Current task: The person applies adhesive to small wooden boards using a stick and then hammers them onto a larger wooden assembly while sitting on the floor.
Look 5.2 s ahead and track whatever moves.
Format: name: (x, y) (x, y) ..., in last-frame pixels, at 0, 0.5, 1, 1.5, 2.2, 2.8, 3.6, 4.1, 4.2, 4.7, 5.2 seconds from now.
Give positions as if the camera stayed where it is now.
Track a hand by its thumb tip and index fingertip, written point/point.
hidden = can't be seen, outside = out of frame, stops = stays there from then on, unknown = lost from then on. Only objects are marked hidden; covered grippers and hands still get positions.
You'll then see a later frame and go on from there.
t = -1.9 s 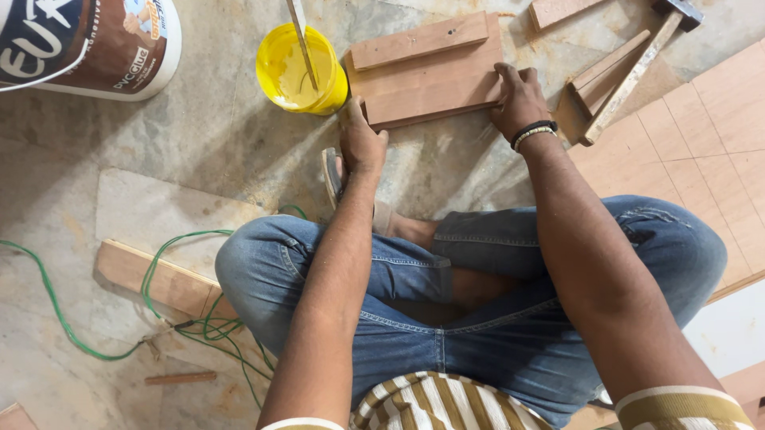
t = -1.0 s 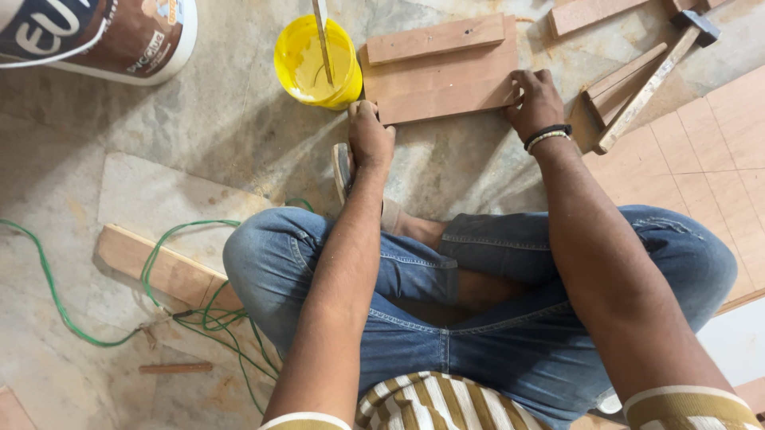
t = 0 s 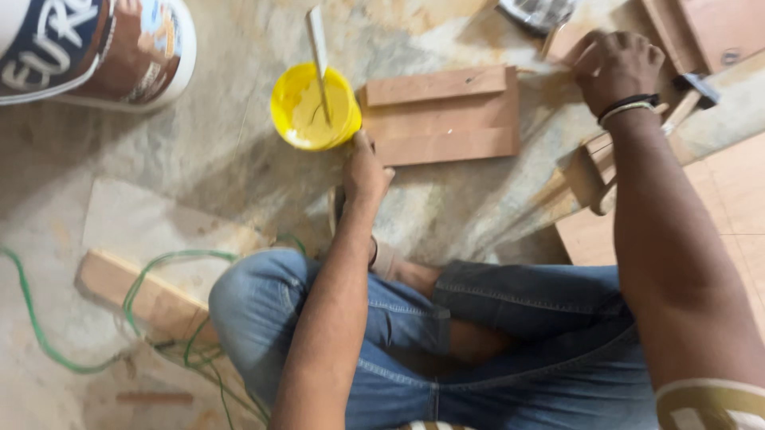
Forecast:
short plywood board: (580, 45) (518, 91) (538, 96) (523, 96) (524, 104) (494, 109) (365, 114) (372, 118) (374, 117) stops
left hand: (394, 166)/(364, 129) (400, 169)/(370, 130) (400, 166)/(382, 133) (395, 165)/(380, 133) (394, 159)/(377, 131) (371, 115)/(340, 115) (376, 131)/(364, 127) (388, 137)/(372, 130) (390, 138)/(372, 128) (389, 162)/(373, 136) (375, 142)/(371, 129)
right hand: (581, 70)/(593, 38) (519, 88)/(523, 97) (530, 96)/(526, 104) (515, 99)/(516, 106) (520, 124)/(528, 125) (513, 128)/(502, 123) (528, 126)/(531, 122) (517, 138)/(530, 125) (513, 147)/(528, 126) (511, 164)/(521, 111) (512, 153)/(508, 118)

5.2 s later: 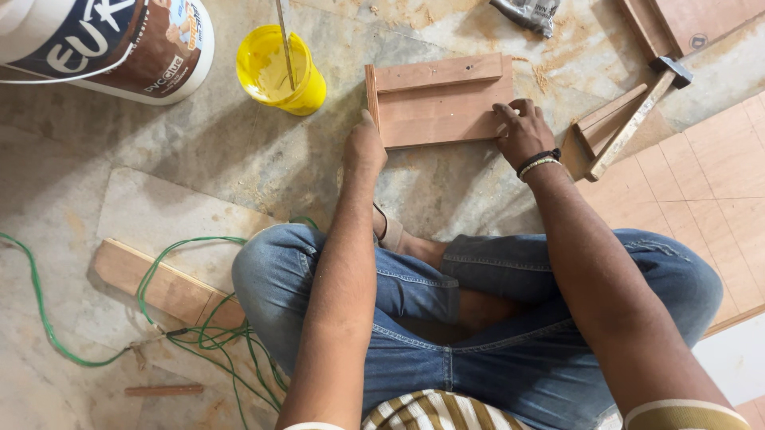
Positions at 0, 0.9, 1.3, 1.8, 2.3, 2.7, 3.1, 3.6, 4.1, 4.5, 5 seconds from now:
right hand: (500, 140)/(495, 107) (502, 139)/(498, 103) (502, 136)/(494, 107) (424, 150)/(410, 120) (422, 152)/(407, 128) (474, 144)/(463, 101) (506, 136)/(499, 102) stops

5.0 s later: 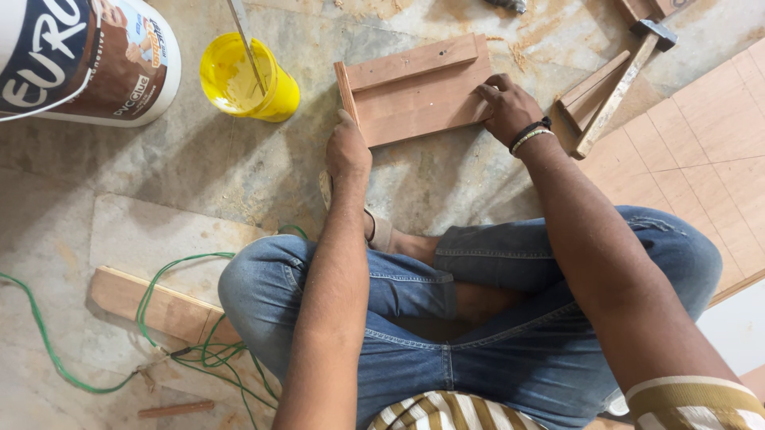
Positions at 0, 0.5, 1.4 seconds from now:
long narrow wooden strip: (426, 121) (436, 114) (454, 99)
short plywood board: (348, 99) (355, 101) (375, 74)
left hand: (349, 127)/(347, 122) (370, 106)/(356, 109) (394, 94)/(376, 106)
right hand: (490, 118)/(478, 85) (486, 121)/(518, 66) (523, 98)/(542, 60)

